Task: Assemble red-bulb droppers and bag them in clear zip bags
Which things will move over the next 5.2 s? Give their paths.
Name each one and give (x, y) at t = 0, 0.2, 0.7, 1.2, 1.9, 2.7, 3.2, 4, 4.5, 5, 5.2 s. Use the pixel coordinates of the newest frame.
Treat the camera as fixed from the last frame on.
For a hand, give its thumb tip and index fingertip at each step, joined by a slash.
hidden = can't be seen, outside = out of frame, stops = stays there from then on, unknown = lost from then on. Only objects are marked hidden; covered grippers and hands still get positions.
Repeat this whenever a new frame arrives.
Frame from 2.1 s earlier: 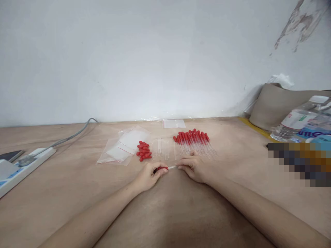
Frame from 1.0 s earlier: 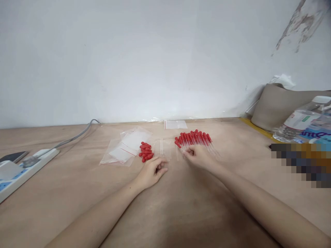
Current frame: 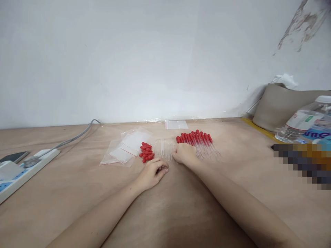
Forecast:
red rubber bulb: (143, 147) (143, 147) (143, 147) (139, 145) (168, 162) (167, 169) (167, 173) (167, 165) (176, 141) hidden hidden
clear dropper tube: (173, 151) (174, 150) (186, 156) (186, 156) (183, 160) (181, 168) (180, 171) (179, 170) hidden hidden hidden
left hand: (167, 170)/(169, 169) (167, 167)/(169, 166) (143, 147)/(147, 146) (140, 145)/(143, 142) (169, 166)/(171, 160) (171, 170)/(174, 170) (172, 174)/(172, 172) (167, 168)/(167, 156) (165, 169)/(167, 166) (155, 158)/(153, 152) (151, 159)/(149, 156)
right hand: (176, 151)/(178, 151) (176, 151)/(177, 152) (190, 158)/(190, 159) (190, 158)/(186, 155) (188, 163)/(184, 162) (186, 166)/(180, 168) (183, 169)/(180, 172) (182, 168)/(182, 173) (175, 144)/(179, 147) (171, 148)/(175, 150) (171, 148)/(175, 150)

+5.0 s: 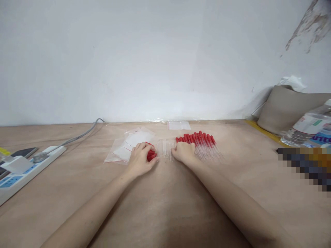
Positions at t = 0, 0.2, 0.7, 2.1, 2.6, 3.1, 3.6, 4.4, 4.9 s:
red rubber bulb: (152, 156) (152, 156) (152, 156) (172, 173) (170, 165) (172, 170) (169, 170) (173, 161) (180, 140)
clear dropper tube: hidden (173, 151) (177, 147) (192, 160) (186, 167) (185, 170) (182, 170) (187, 164) (182, 150)
left hand: (157, 157)/(156, 152) (154, 158)/(152, 155) (153, 157)/(154, 156) (172, 177)/(173, 168) (173, 166)/(173, 166) (175, 171)/(177, 172) (174, 172)/(175, 171) (169, 168)/(169, 155) (165, 164)/(167, 162)
right hand: (174, 148)/(177, 151) (174, 148)/(177, 150) (178, 145)/(179, 151) (195, 163)/(192, 161) (191, 171)/(187, 170) (189, 171)/(183, 172) (184, 169)/(181, 172) (187, 165)/(183, 169) (182, 144)/(184, 149)

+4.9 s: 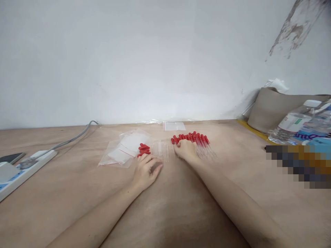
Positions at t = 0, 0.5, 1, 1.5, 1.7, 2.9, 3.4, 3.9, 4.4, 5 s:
red rubber bulb: hidden (151, 160) (151, 159) (168, 174) (169, 171) (169, 174) (168, 175) (176, 153) (178, 140) hidden
clear dropper tube: hidden hidden (167, 152) (189, 155) (189, 160) (182, 171) (180, 174) (185, 161) (180, 151) hidden
left hand: (160, 165)/(162, 163) (154, 165)/(148, 160) (151, 161)/(150, 162) (171, 178)/(173, 173) (170, 172)/(173, 172) (173, 176)/(175, 179) (173, 176)/(174, 177) (166, 169)/(167, 158) (166, 174)/(164, 176) (156, 159)/(154, 159)
right hand: (177, 145)/(179, 150) (172, 145)/(176, 149) (169, 152)/(169, 153) (192, 156)/(189, 152) (191, 163)/(188, 160) (187, 170)/(181, 172) (182, 172)/(183, 178) (186, 162)/(185, 166) (179, 144)/(182, 149) (165, 150)/(167, 149)

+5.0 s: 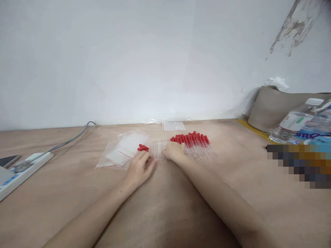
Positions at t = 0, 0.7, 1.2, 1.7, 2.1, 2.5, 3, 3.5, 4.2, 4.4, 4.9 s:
red rubber bulb: hidden (145, 154) (166, 171) (166, 167) (167, 169) (169, 175) (168, 177) (167, 173) (174, 141) (174, 141) hidden
clear dropper tube: (164, 152) (168, 150) (188, 159) (183, 168) (181, 171) (182, 175) (181, 175) (179, 173) (176, 151) (176, 151) hidden
left hand: (155, 160)/(154, 160) (147, 153)/(150, 151) (166, 173)/(170, 166) (167, 169)/(168, 167) (170, 171)/(172, 169) (172, 176)/(175, 178) (173, 177)/(174, 180) (171, 174)/(174, 174) (161, 171)/(158, 171) (157, 165)/(156, 162) (144, 160)/(146, 157)
right hand: (165, 150)/(167, 149) (169, 146)/(170, 149) (190, 163)/(186, 158) (187, 171)/(181, 168) (184, 173)/(179, 170) (184, 174)/(178, 173) (184, 174)/(181, 177) (179, 174)/(179, 180) (176, 143)/(178, 148) (175, 143)/(179, 147) (164, 149)/(167, 149)

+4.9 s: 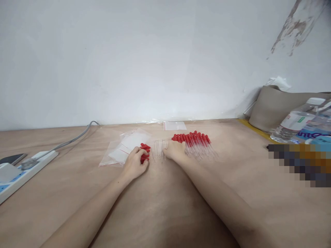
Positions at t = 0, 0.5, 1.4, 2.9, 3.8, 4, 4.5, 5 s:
red rubber bulb: (144, 157) (145, 156) (164, 163) (166, 171) (171, 142) (171, 140) stops
clear dropper tube: (164, 150) (163, 150) (177, 165) (178, 170) (177, 151) (172, 149) hidden hidden
red rubber bulb: hidden hidden (145, 160) (145, 160) (143, 159) (143, 156) (146, 158) (144, 153)
left hand: (146, 159)/(148, 156) (149, 156)/(148, 154) (166, 165)/(168, 162) (169, 172)/(172, 173) (151, 156)/(148, 161) (148, 155)/(147, 156) (149, 158)/(149, 156) (145, 154)/(148, 152)
right hand: (165, 149)/(169, 148) (165, 151)/(165, 148) (182, 168)/(177, 166) (180, 169)/(180, 173) (175, 150)/(178, 155) (171, 144)/(174, 148) (162, 148)/(166, 149) (152, 152)/(152, 154)

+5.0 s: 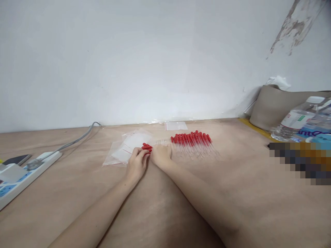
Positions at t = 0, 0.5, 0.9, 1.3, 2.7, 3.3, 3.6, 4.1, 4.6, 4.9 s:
red rubber bulb: (146, 153) (147, 152) (163, 159) (166, 162) (168, 171) (168, 171) (169, 154) (173, 140) stops
clear dropper tube: (154, 152) (154, 151) (185, 151) (180, 162) (180, 170) (180, 171) (179, 162) (174, 150) hidden hidden
red rubber bulb: hidden hidden (146, 157) (146, 157) (146, 157) (146, 157) (146, 156) (146, 156) (152, 156) (154, 157)
left hand: (147, 154)/(150, 152) (149, 153)/(150, 149) (163, 160)/(164, 160) (167, 162)/(170, 164) (173, 174)/(173, 173) (171, 172)/(173, 172) (162, 163)/(160, 152) (149, 156)/(149, 154) (153, 156)/(154, 153) (155, 158)/(157, 156)
right hand: (154, 152)/(154, 153) (155, 152)/(155, 153) (189, 154)/(186, 150) (187, 165)/(183, 165) (184, 169)/(181, 172) (182, 169)/(186, 178) (180, 162)/(182, 168) (174, 144)/(177, 147) (169, 148)/(172, 149) (168, 149)/(169, 149)

